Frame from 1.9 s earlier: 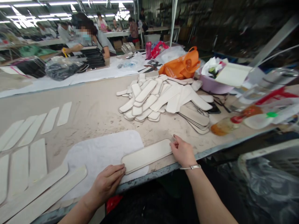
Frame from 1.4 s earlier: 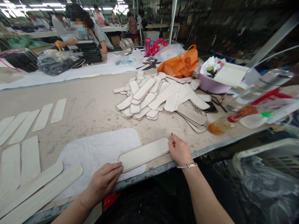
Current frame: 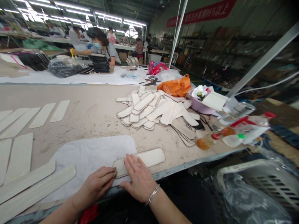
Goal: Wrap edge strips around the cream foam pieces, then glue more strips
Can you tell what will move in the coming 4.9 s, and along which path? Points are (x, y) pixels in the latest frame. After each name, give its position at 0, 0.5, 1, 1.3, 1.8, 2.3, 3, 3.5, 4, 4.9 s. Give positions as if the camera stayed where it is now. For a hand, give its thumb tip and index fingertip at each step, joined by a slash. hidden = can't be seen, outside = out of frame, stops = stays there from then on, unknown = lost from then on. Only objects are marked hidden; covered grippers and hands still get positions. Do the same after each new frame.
layered cream foam piece: (140, 162) (136, 162) (138, 161) (137, 162) (139, 161) (136, 160) (137, 157) (141, 160) (153, 95) (160, 102)
left hand: (111, 179)/(118, 174) (111, 177)/(116, 173) (135, 185)/(139, 166) (118, 195)/(126, 175) (118, 194)/(125, 175) (120, 167)/(121, 157) (123, 164)/(123, 159) (130, 163)/(130, 161) (150, 96)/(148, 96) (190, 140)/(189, 141)
right hand: (124, 182)/(126, 158) (151, 164)/(156, 150) (151, 165)/(156, 150) (151, 165)/(156, 150) (128, 180)/(131, 160) (155, 160)/(162, 144) (172, 150)/(167, 153) (180, 148)/(173, 147) (167, 154)/(167, 147) (164, 162)/(159, 158)

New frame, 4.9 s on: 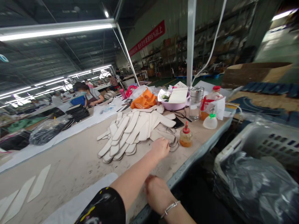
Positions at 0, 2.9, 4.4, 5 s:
cream foam strip: (39, 183) (104, 208) (137, 195) (135, 190)
beige dark-edged backing piece: (164, 137) (120, 208) (130, 201) (129, 200)
left hand: (167, 146)/(168, 147) outside (100, 217)/(101, 223) outside/(104, 219)
right hand: (147, 187)/(143, 185) (138, 178)/(136, 177) (150, 176)/(154, 180) unknown

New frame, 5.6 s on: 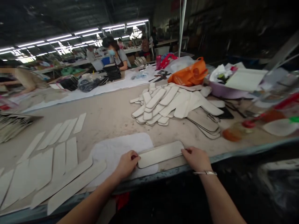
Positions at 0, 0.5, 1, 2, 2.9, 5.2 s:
left hand: (138, 156)/(138, 159) (138, 155)/(139, 153) (139, 155)/(139, 153) (135, 166)/(141, 162) (136, 165)/(142, 161) (136, 167)/(140, 166)
right hand: (183, 149)/(185, 153) (184, 149)/(185, 153) (184, 149)/(185, 154) (182, 149)/(184, 154) (184, 149)/(185, 153) (126, 184)/(130, 155)

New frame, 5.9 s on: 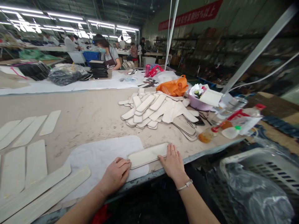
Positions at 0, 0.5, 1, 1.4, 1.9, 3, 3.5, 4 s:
cream foam strip: (149, 156) (150, 154) (159, 154) (163, 160) (164, 175) (161, 172) (158, 170) (150, 168)
beige dark-edged backing piece: (149, 157) (150, 156) (159, 156) (163, 161) (164, 176) (161, 173) (159, 170) (151, 169)
left hand: (129, 168)/(133, 166) (126, 165)/(128, 163) (142, 156)/(141, 157) (148, 168)/(145, 169) (163, 170)/(164, 174) (163, 148)/(159, 148) (159, 143)/(157, 145) (155, 143)/(155, 146)
right hand: (160, 155)/(170, 145) (170, 148)/(169, 147) (184, 146)/(178, 146) (183, 144)/(181, 149) (178, 148)/(175, 151) (169, 147)/(169, 141) (165, 145)/(164, 143) (165, 148)/(163, 148)

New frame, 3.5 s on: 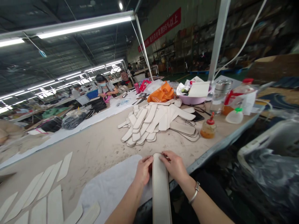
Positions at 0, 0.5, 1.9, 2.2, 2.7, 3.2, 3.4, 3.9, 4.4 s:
cream foam strip: (161, 189) (153, 189) (157, 195) (156, 197) (155, 192) (156, 191) (156, 186) (155, 177) (153, 176)
beige dark-edged backing piece: (162, 189) (154, 189) (159, 196) (158, 198) (156, 193) (157, 192) (157, 187) (156, 179) (154, 178)
left hand: (154, 158)/(155, 159) (152, 158)/(153, 162) (155, 160)/(155, 163) (155, 160)/(155, 164) (160, 165)/(159, 163) (162, 169)/(161, 168) (157, 186)/(157, 185) (148, 184)/(146, 182) (148, 184)/(145, 186)
right hand: (162, 158)/(161, 155) (162, 161)/(160, 162) (164, 160)/(165, 162) (164, 160)/(165, 163) (165, 158)/(166, 157) (163, 158)/(165, 162) (167, 154)/(170, 160) (155, 174)/(154, 156) (160, 162)/(163, 150)

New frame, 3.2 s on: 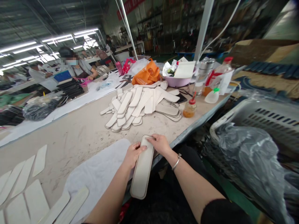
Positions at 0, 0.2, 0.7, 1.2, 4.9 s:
cream foam strip: (143, 166) (142, 163) (141, 156) (141, 156) (122, 106)
beige dark-edged backing piece: (143, 167) (143, 163) (142, 157) (142, 157) (122, 107)
left hand: (147, 148)/(146, 147) (142, 162)/(143, 162) (134, 162)/(133, 160) (134, 163)/(132, 164) unknown
right hand: (148, 138)/(150, 142) (152, 134)/(155, 140) (140, 153)/(139, 137) (145, 142)/(148, 132) (145, 149)/(145, 138)

